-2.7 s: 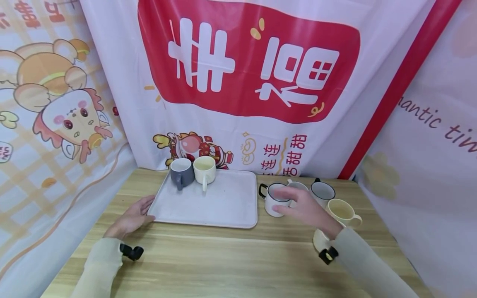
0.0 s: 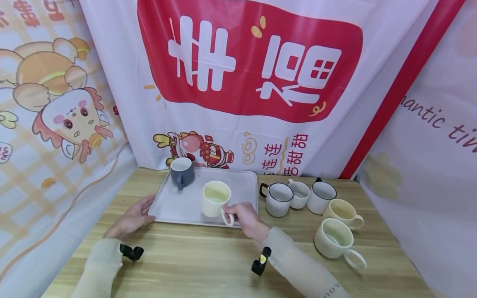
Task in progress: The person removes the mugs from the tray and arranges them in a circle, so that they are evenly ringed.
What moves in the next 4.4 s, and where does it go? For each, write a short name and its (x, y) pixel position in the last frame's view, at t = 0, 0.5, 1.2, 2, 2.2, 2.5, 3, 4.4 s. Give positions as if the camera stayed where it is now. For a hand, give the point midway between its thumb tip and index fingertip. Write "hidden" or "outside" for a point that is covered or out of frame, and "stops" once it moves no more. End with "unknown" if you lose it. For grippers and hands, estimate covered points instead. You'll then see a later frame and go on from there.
pale yellow mug: (216, 199) (244, 209) (281, 228) (300, 235) (303, 237) stops
right hand: (219, 210) (250, 223) (283, 242) (302, 252) (305, 255) (307, 256) (307, 254) (301, 219)

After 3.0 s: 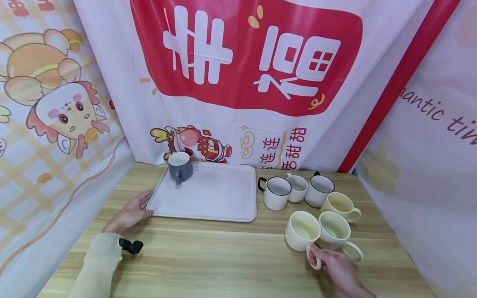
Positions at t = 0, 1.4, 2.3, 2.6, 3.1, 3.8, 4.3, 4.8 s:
dark gray mug: (180, 166) (180, 166) (180, 166) (180, 166) (180, 166) (180, 166) (180, 177) (181, 190)
right hand: (304, 248) (298, 213) (219, 177) (199, 177) (180, 180) (172, 182) (173, 187) (176, 194)

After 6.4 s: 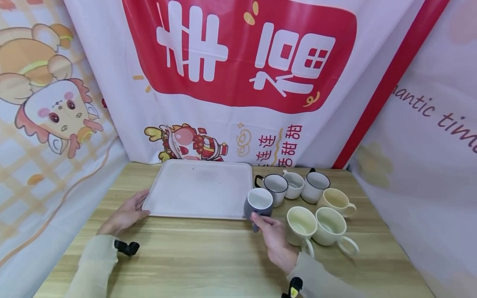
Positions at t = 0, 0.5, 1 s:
dark gray mug: (259, 205) (267, 209) hidden

